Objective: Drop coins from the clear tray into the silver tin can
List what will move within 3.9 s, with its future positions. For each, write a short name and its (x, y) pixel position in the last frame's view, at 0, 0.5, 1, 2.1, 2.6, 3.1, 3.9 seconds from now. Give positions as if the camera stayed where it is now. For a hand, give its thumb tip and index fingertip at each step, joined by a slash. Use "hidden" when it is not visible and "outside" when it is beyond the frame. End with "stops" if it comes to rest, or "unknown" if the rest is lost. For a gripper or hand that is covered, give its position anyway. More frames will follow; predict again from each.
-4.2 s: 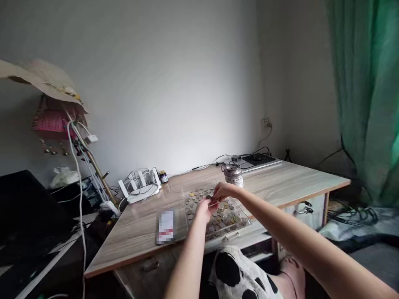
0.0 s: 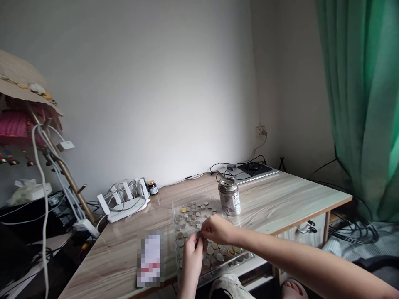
handful of coins: hidden (200, 244) (197, 240) (195, 244) (192, 242) (195, 245) (195, 244)
right hand: (202, 233)/(201, 237) (227, 179)/(231, 179) (202, 221)/(201, 223) (226, 182)/(226, 182) (199, 249)/(196, 254) (224, 179)/(227, 176) (214, 188)/(210, 188)

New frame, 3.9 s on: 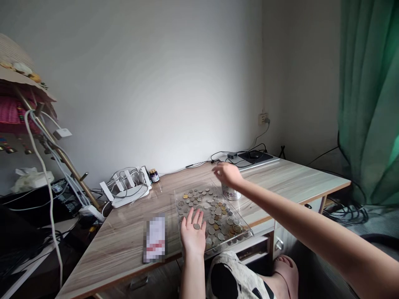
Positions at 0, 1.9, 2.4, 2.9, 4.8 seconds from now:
handful of mixed coins: hidden (204, 221) (204, 242) (209, 244) (211, 221)
left hand: (186, 217)/(192, 207) (206, 223)/(203, 216) (206, 245)/(201, 239) (209, 253)/(209, 247) (209, 213)/(217, 215)

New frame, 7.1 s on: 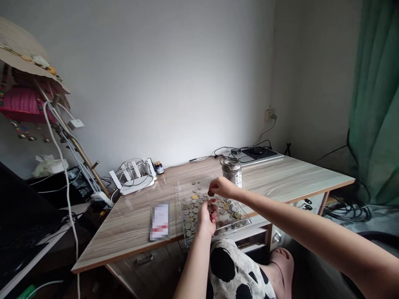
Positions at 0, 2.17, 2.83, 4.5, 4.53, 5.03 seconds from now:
right hand: (211, 190)/(210, 191) (215, 178)/(216, 177) (222, 161)/(223, 161) (222, 159)/(223, 157) (220, 161)/(222, 160) (213, 194)/(211, 196)

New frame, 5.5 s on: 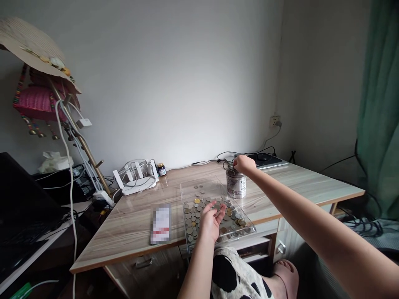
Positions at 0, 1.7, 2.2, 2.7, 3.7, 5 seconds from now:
left hand: (217, 211)/(215, 202) (216, 208)/(214, 200) (213, 204)/(214, 201) (208, 203)/(212, 201) (207, 204)/(214, 201) (211, 211)/(208, 204)
right hand: (233, 166)/(236, 167) (218, 197)/(216, 196) (227, 167)/(229, 166) (221, 177)/(220, 181) (228, 163)/(229, 159) (211, 207)/(212, 201)

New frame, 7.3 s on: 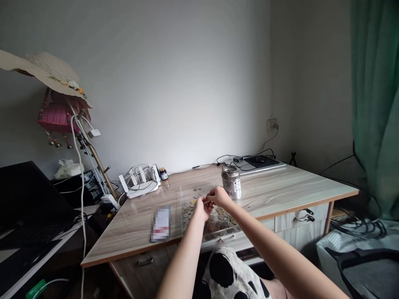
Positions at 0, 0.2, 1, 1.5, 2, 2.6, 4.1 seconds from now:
handful of coins: (206, 202) (206, 202) (208, 196) (213, 203) (200, 187) (198, 180) (199, 182)
left hand: (207, 197)/(208, 199) (207, 194)/(206, 197) (210, 186)/(210, 193) (218, 194)/(214, 201) (205, 179)/(203, 186) (201, 170)/(200, 180) (203, 179)/(199, 183)
right hand: (207, 198)/(211, 202) (206, 192)/(207, 200) (211, 180)/(211, 187) (227, 168)/(232, 170) (207, 177)/(206, 178) (203, 173)/(204, 172) (210, 166)/(210, 167)

